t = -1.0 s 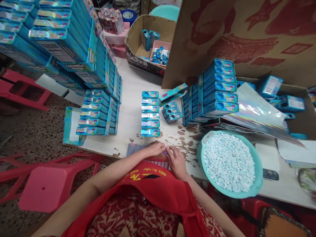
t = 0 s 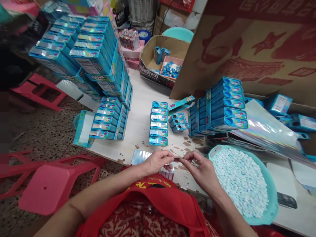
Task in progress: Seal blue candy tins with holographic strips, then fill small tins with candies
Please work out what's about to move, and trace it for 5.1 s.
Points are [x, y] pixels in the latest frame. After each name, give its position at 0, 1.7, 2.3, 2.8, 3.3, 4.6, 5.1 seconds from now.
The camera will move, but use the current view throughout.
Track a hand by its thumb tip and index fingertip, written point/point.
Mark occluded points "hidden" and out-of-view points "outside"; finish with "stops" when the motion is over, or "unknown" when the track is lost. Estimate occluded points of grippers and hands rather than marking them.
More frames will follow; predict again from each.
tray of blue candy tins: [159, 124] [160, 131] [84, 116] [89, 112] stops
left hand: [177, 160]/[176, 163] [151, 119]/[151, 112] [75, 99]/[97, 106] [150, 158]/[155, 158] [166, 154]/[165, 158] [148, 143]/[149, 141] [148, 150]/[150, 143]
right hand: [181, 158]/[184, 162] [168, 124]/[159, 121] [87, 108]/[107, 105] [179, 155]/[180, 155] [171, 158]/[172, 153] [158, 141]/[159, 143] [159, 138]/[164, 138]

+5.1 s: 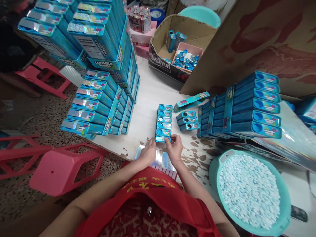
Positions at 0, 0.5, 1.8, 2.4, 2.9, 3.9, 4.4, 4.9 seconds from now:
holographic strip: hidden hidden [173, 155] [162, 132] stops
holographic strip: hidden hidden hidden hidden hidden hidden [171, 150] [162, 126]
left hand: [153, 147]/[156, 141] [166, 155]/[168, 154] [169, 155]/[169, 157] [155, 132]/[157, 131] [147, 145]/[149, 144] [163, 150]/[162, 153] [168, 152]/[168, 156] [158, 125]/[158, 124]

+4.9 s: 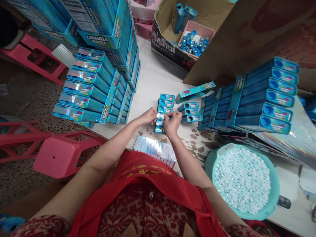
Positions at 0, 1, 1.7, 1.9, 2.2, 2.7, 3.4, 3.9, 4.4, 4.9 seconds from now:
holographic strip: hidden hidden [165, 147] [168, 144] [161, 121] [161, 109] stops
holographic strip: hidden hidden hidden hidden hidden hidden hidden hidden [159, 143] [162, 131]
left hand: [157, 116]/[157, 114] [159, 142]/[158, 145] [163, 142]/[165, 143] [165, 146]/[165, 149] [157, 122]/[156, 123] [158, 109]/[159, 107] [154, 146]/[152, 144] [154, 141]/[154, 144] [153, 139]/[154, 143] [159, 132]/[158, 136]
right hand: [166, 115]/[167, 116] [165, 144]/[165, 142] [167, 150]/[169, 153] [170, 141]/[172, 145] [166, 120]/[167, 123] [166, 109]/[172, 106] [162, 150]/[165, 150] [159, 147]/[159, 142] [159, 148]/[158, 150] [166, 128]/[168, 131]

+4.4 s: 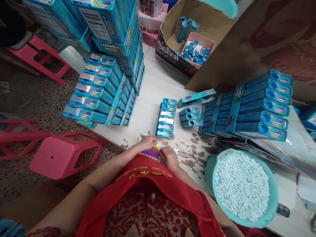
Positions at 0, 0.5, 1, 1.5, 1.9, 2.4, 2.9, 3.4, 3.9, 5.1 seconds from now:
holographic strip: [161, 146] [165, 133] [166, 107] [165, 106] [167, 108] stops
holographic strip: hidden hidden hidden hidden hidden hidden hidden hidden [162, 139] [167, 102]
left hand: [155, 142]/[156, 145] [162, 135]/[161, 138] [161, 108]/[162, 107] [163, 105]/[161, 105] [155, 114]/[155, 115] [156, 146]/[155, 145] [155, 142]/[154, 146] [154, 142]/[154, 146] [160, 141]/[159, 145] [160, 101]/[158, 99]
right hand: [160, 151]/[160, 153] [170, 131]/[172, 134] [171, 106]/[171, 109] [171, 106]/[172, 106] [175, 107]/[177, 106] [165, 148]/[167, 150] [158, 147]/[157, 142] [156, 150]/[156, 152] [165, 136]/[166, 139] [173, 104]/[177, 101]

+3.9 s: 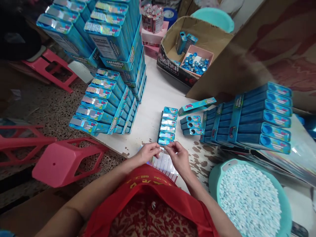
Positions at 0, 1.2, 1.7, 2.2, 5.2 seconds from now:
tray of blue candy tins: [168, 126] [168, 126] [165, 135] [55, 117] [67, 86]
tray of blue candy tins: [262, 118] [262, 118] [262, 118] [262, 118] [167, 128]
holographic strip: [162, 148] [168, 110] hidden hidden hidden
left hand: [161, 150]/[160, 154] [161, 109]/[159, 107] [163, 125]/[165, 120] outside/[73, 89] [167, 125]/[166, 119]
right hand: [165, 145]/[167, 148] [174, 113]/[177, 109] [173, 127]/[167, 122] [54, 85]/[105, 74] [177, 132]/[177, 122]

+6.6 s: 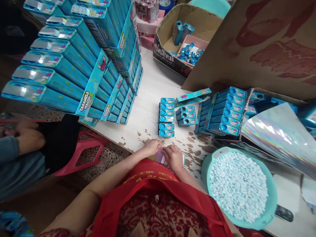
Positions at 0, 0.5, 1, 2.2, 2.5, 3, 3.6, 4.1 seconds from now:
holographic sticker sheet: [160, 157] [161, 157] [164, 164] [162, 158] [161, 157] [160, 156] [160, 157] [163, 159]
holographic strip: hidden hidden [164, 151] [165, 133] stops
left hand: [160, 146]/[160, 149] [160, 144]/[161, 147] [161, 153]/[163, 152] [156, 145]/[155, 145] [156, 145]/[157, 146] [156, 146]/[156, 147] [157, 143]/[158, 144] [161, 144]/[163, 143]
right hand: [163, 151]/[162, 149] [164, 154]/[164, 157] [165, 150]/[169, 152] [169, 144]/[170, 144] [162, 149]/[161, 147] [161, 149]/[159, 146] [160, 151]/[160, 151] [167, 147]/[168, 150]

